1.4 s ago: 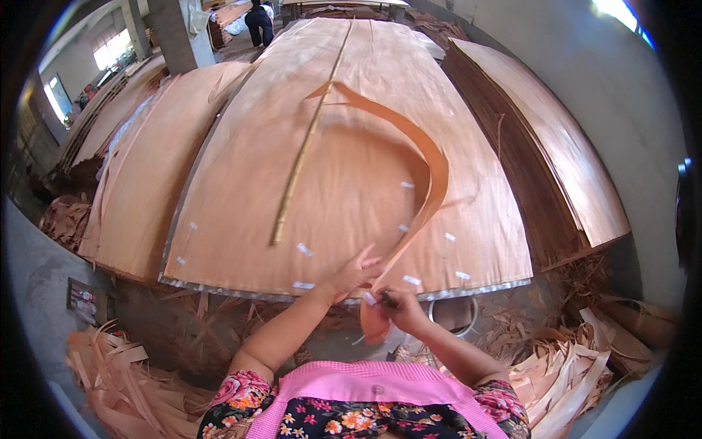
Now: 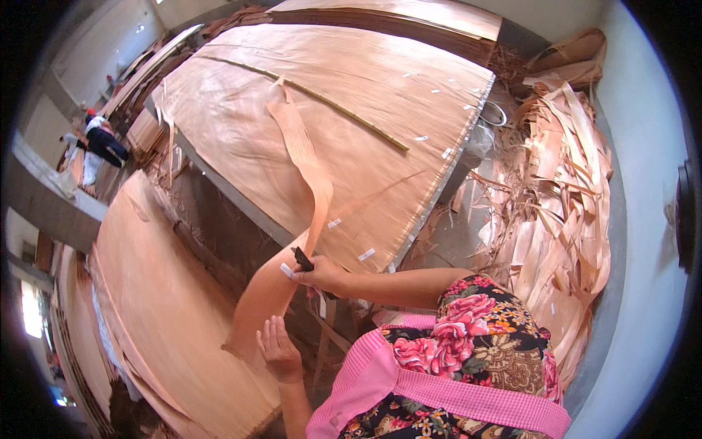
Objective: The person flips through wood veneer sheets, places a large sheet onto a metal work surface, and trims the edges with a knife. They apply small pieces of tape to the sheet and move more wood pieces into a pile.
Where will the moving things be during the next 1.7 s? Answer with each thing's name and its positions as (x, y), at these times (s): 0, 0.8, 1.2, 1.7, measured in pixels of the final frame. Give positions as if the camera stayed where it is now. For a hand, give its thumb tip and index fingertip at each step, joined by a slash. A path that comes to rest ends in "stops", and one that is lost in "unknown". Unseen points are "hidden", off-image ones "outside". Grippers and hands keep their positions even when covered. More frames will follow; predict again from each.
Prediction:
wide wood veneer strip: (320, 198) (180, 106) (155, 96) (173, 76)
black-handled knife: (302, 260) (180, 96) (159, 108) (171, 84)
left hand: (282, 334)/(279, 321) (154, 257)/(153, 246) (130, 182)/(129, 176) (145, 125)/(146, 126)
right hand: (291, 276)/(294, 278) (175, 87)/(182, 88) (156, 100)/(160, 99) (171, 77)/(173, 77)

